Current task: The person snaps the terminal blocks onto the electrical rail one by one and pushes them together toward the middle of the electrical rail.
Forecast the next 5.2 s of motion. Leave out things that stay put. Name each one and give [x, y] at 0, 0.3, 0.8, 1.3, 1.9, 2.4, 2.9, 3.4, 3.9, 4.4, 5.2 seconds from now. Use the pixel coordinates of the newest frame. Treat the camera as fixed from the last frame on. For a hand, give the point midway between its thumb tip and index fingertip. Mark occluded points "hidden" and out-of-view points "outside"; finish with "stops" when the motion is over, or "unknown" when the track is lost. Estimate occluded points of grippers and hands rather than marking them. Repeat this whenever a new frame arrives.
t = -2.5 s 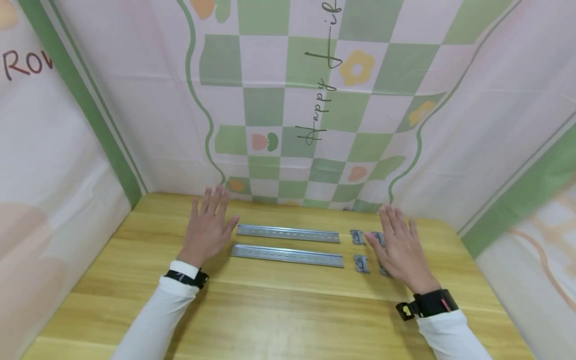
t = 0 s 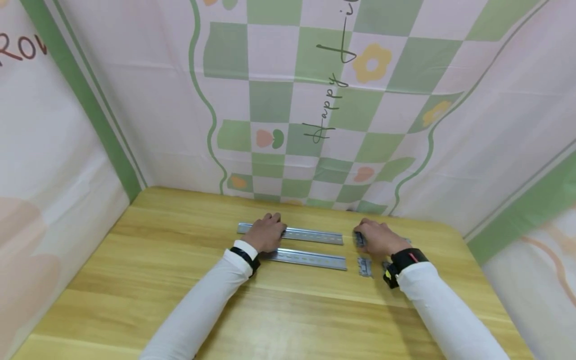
gray terminal block: [359, 239] [360, 240] [359, 239] [358, 233] [357, 232] [354, 233] [342, 232] [316, 230] [295, 228] [290, 228] [288, 230]
right hand: [369, 241] [369, 242] [370, 239] [367, 232] [366, 235] [363, 235] [353, 237] [328, 235] [308, 230] [302, 226] [299, 228]

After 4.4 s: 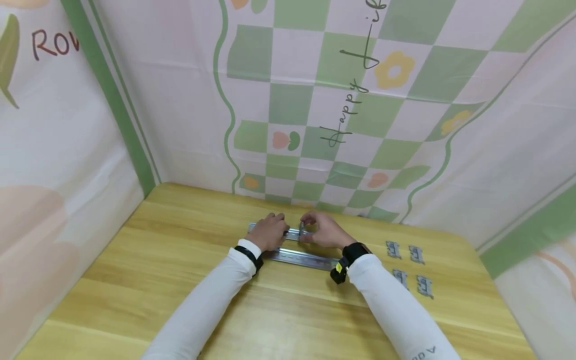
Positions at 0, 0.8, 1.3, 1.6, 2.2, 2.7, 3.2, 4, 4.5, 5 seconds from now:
gray terminal block: [393, 250] [393, 250] [393, 250] [393, 250] [393, 250] [393, 250] [393, 249] [393, 248] [391, 248] [379, 239]
right hand: [313, 229] [310, 230] [309, 231] [309, 231] [322, 233] [353, 236] [384, 239] [402, 250] [402, 251] [387, 240]

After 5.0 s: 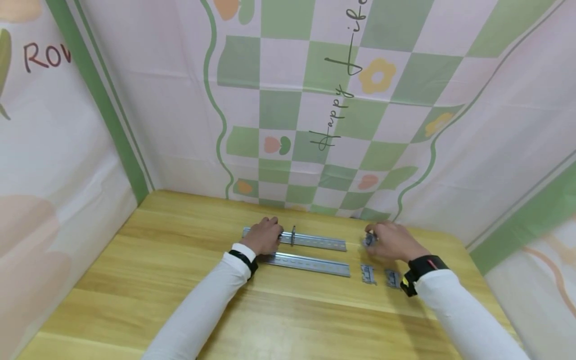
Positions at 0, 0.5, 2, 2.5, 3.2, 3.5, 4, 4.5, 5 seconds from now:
gray terminal block: [370, 239] [345, 234] [299, 234] stops
right hand: [378, 240] [353, 238] [310, 236] [308, 238] [307, 239] [308, 239] [320, 235] [400, 243] [414, 252]

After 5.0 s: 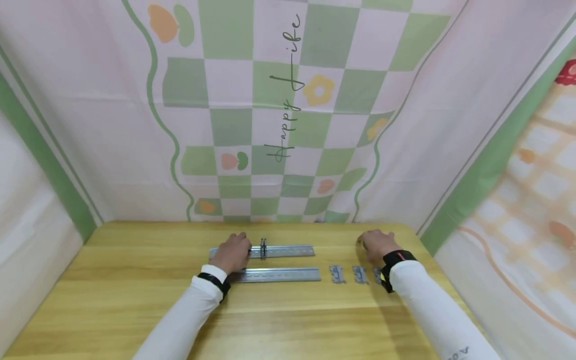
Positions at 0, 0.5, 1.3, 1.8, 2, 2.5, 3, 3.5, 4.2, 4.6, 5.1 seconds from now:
gray terminal block: [365, 246] [366, 245] [367, 245] [365, 246] [358, 240] [321, 237] [286, 244] [272, 245] [268, 245] stops
right hand: [375, 247] [378, 248] [385, 249] [378, 246] [369, 243] [331, 240] [297, 247] [282, 244] [279, 247] stops

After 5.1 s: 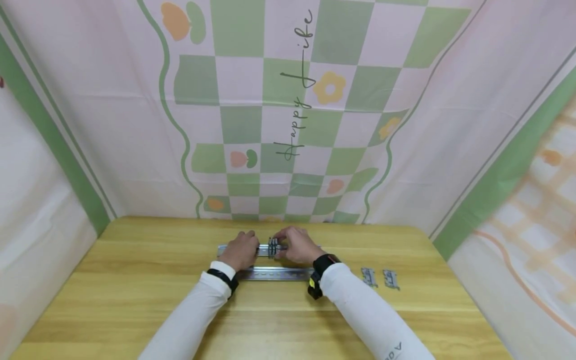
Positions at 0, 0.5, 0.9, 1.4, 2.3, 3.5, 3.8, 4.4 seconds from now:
right hand: [286, 247] [287, 246] [290, 251] [289, 253] [288, 253] [287, 252] [288, 250] [301, 251]

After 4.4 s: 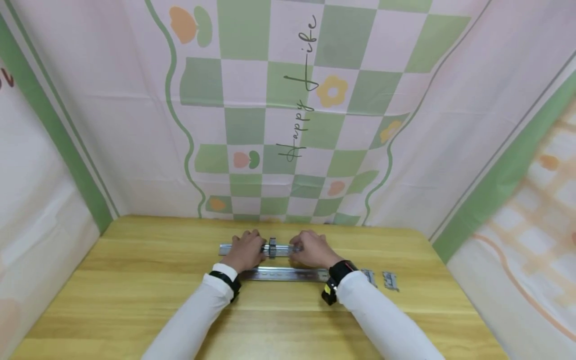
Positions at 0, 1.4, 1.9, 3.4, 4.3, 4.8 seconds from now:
gray terminal block: hidden [344, 274] [337, 267] [270, 266] stops
left hand: [277, 253] [274, 278] stops
right hand: [301, 252] [352, 279] [345, 271] [280, 266] [280, 269] [286, 266]

